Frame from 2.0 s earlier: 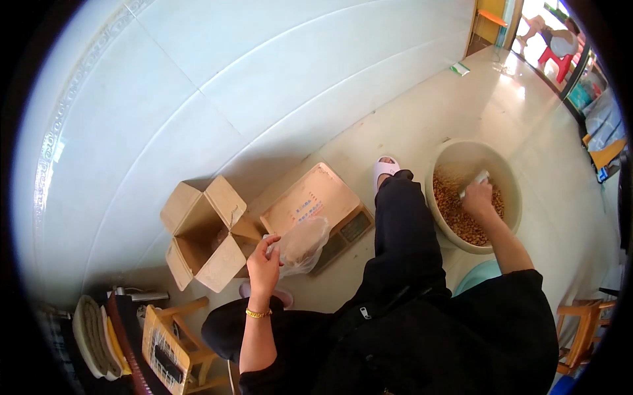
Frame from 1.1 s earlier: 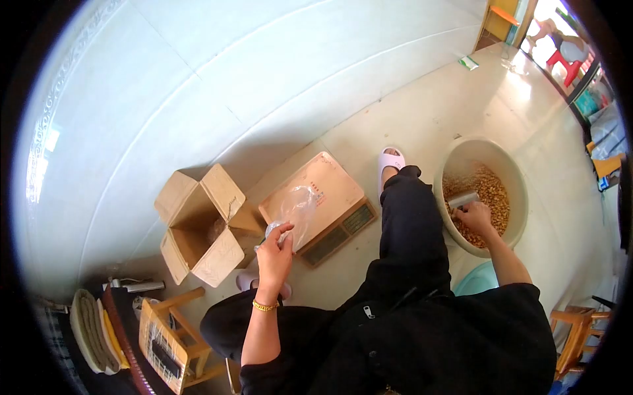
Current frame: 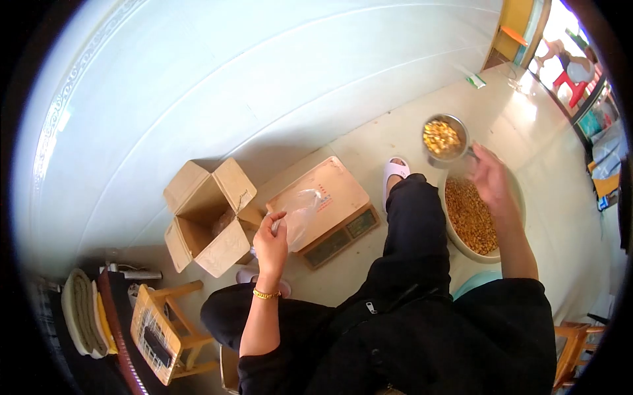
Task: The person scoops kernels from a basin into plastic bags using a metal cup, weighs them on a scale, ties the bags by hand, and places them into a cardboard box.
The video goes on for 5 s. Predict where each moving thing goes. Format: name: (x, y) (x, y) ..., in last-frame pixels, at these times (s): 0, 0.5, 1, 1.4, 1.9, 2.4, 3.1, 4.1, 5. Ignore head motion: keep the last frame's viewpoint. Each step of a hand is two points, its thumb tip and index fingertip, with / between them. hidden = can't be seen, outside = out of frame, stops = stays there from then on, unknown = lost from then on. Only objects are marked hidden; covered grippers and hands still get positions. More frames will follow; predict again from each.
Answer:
metal cup with black handle: (445, 140) (273, 197) (294, 212) (299, 227) (303, 222) (307, 232) (312, 190) (339, 138) (468, 218)
clear plastic bag: (298, 216) (280, 232) (278, 243) (289, 247) (297, 246) (295, 225) (295, 215) (305, 202) (302, 205)
left hand: (281, 223)/(281, 214) (254, 232)/(251, 213) (262, 217)/(258, 203) (272, 208)/(270, 195) (286, 206)/(284, 194) (282, 203)/(286, 195) (278, 210)/(281, 205) (282, 212)/(283, 206) (283, 218)/(284, 212)
right hand: (475, 144)/(474, 152) (298, 177)/(308, 185) (304, 199)/(314, 203) (303, 211)/(309, 215) (303, 213)/(307, 218) (299, 217)/(303, 225) (317, 210)/(318, 210) (362, 129)/(362, 140) (458, 226)/(468, 228)

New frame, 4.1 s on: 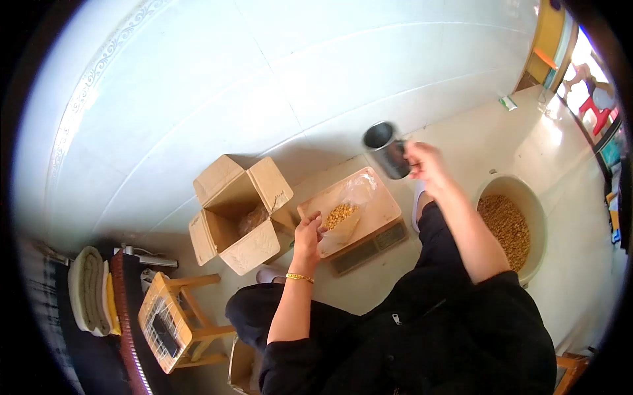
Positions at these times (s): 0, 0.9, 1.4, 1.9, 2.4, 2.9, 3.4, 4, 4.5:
metal cup with black handle: (388, 151) (494, 241) (495, 253) (524, 214) (425, 175) (318, 196) (345, 213) (339, 200) (338, 198)
clear plastic bag: (343, 210) (340, 213) (339, 215) (340, 216) (338, 216) (326, 226) (322, 220) stops
left hand: (319, 218)/(320, 212) (320, 224)/(320, 218) (317, 225)/(319, 219) (318, 227)/(320, 221) (319, 231)/(321, 226) (314, 223)/(313, 218) (303, 222)/(301, 218) (304, 224)/(305, 220) (306, 225)/(306, 221)
right hand: (410, 145)/(409, 156) (484, 248)/(493, 250) (500, 241)/(501, 247) (541, 221)/(537, 234) (457, 170)/(459, 192) (337, 187)/(347, 200) (345, 208)/(353, 215) (341, 221)/(349, 214) (347, 217)/(348, 215)

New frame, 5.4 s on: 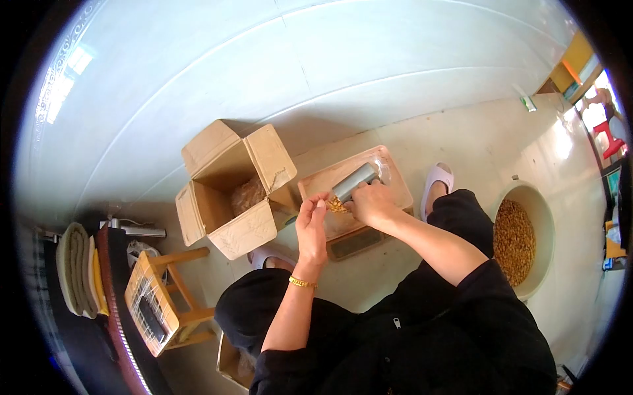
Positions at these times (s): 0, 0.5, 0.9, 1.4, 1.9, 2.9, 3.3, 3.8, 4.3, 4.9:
metal cup with black handle: (355, 183) (359, 182) (355, 184) (342, 198) (365, 171) (337, 187) (324, 215) (351, 185) (350, 193) (352, 196)
left hand: (321, 202)/(326, 194) (320, 191)/(322, 182) (359, 272)/(373, 254) outside outside (349, 273)/(348, 263) (352, 270)/(354, 256) (353, 275)/(354, 265) (347, 276)/(354, 264) outside/(390, 385)
right hand: (349, 206)/(360, 199) (352, 204)/(363, 199) (347, 206)/(358, 202) (350, 190)/(358, 203) (361, 182)/(373, 185) (340, 213)/(349, 205) (325, 214)/(335, 213) (346, 211)/(353, 204) (351, 192)/(362, 196) (353, 200)/(366, 199)

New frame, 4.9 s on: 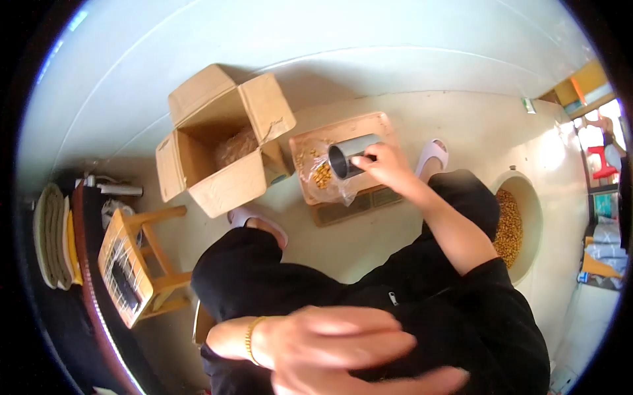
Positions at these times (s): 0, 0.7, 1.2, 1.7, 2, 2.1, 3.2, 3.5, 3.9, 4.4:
metal cup with black handle: (354, 156) (341, 143) (349, 120) (341, 175) (375, 137) (371, 142) (372, 145) (429, 111) (377, 128) (351, 132)
clear plastic bag: (323, 174) (323, 174) (323, 174) (339, 149) (348, 155) (347, 157) (324, 166) stops
left hand: (416, 386)/(455, 367) (325, 238)/(328, 222) (311, 169)/(309, 167) (317, 139)/(321, 144) (340, 142)/(343, 135) (339, 145)/(340, 126) (303, 164)/(296, 154) (332, 226)/(330, 205) (340, 239)/(346, 219) (337, 242)/(340, 226)
right hand: (356, 160)/(368, 161) (334, 157)/(345, 156) (359, 127)/(357, 143) (343, 170)/(348, 178) (363, 139)/(366, 149) (356, 148)/(361, 156) (366, 143)/(372, 152) (405, 122)/(410, 128) (370, 145)/(377, 145) (350, 147)/(363, 144)

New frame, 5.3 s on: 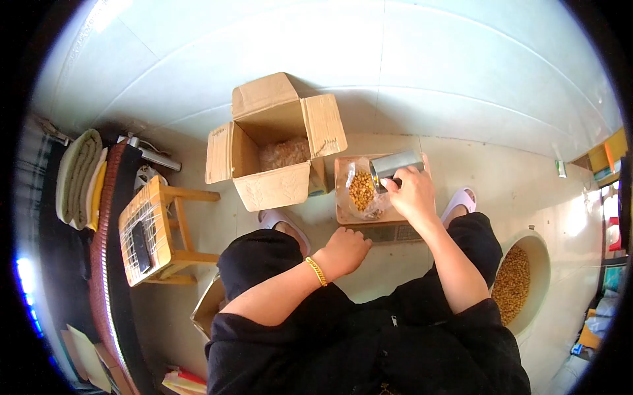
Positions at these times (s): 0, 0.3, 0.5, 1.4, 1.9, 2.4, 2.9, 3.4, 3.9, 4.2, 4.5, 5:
metal cup with black handle: (396, 169) (393, 171) (418, 170) (503, 289) (503, 293) (510, 299) stops
clear plastic bag: (363, 190) (363, 190) (363, 190) (363, 190) (363, 190) (363, 190) (363, 190) (363, 190) (379, 197) (373, 194) (378, 194) (384, 190)
left hand: (359, 257)/(364, 245) (359, 254)/(360, 243) (358, 249)/(357, 240) (352, 251)/(350, 241) (338, 249)/(341, 241) outside unknown
right hand: (389, 182)/(397, 181) (397, 172)/(404, 176) (437, 166)/(438, 176) (494, 293)/(498, 290) (498, 294)/(498, 293) (524, 281)/(525, 273) (440, 295)/(438, 285) (420, 295)/(421, 288) (401, 187)/(401, 187) (415, 194)/(413, 196) (394, 197)/(397, 193) (415, 174)/(416, 175)

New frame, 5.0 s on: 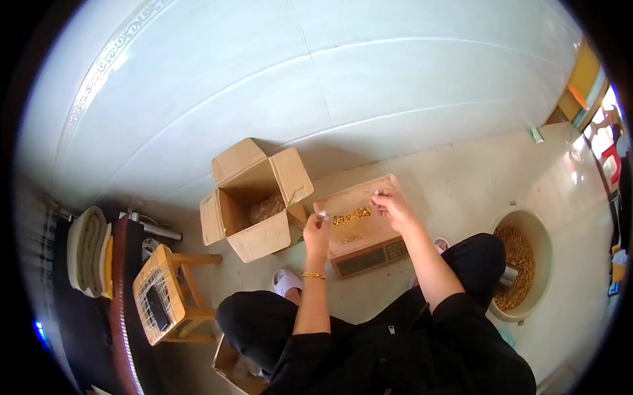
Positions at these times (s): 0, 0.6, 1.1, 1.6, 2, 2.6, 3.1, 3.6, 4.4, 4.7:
left hand: (326, 215)/(327, 215) (325, 216)/(320, 211) (351, 224)/(347, 220) (288, 219)/(290, 205) (275, 210)/(278, 200) (268, 228)/(276, 217) (263, 223)/(269, 211) (284, 211)/(277, 219) (290, 224)/(286, 229) (252, 212)/(259, 218)
right hand: (374, 195)/(375, 196) (392, 195)/(392, 194) (373, 213)/(372, 208) (374, 216)/(373, 217) (383, 217)/(382, 217) (379, 218)/(377, 219) (385, 217)/(383, 217) (381, 212)/(379, 215) (385, 213)/(384, 215) (381, 223)/(379, 224)

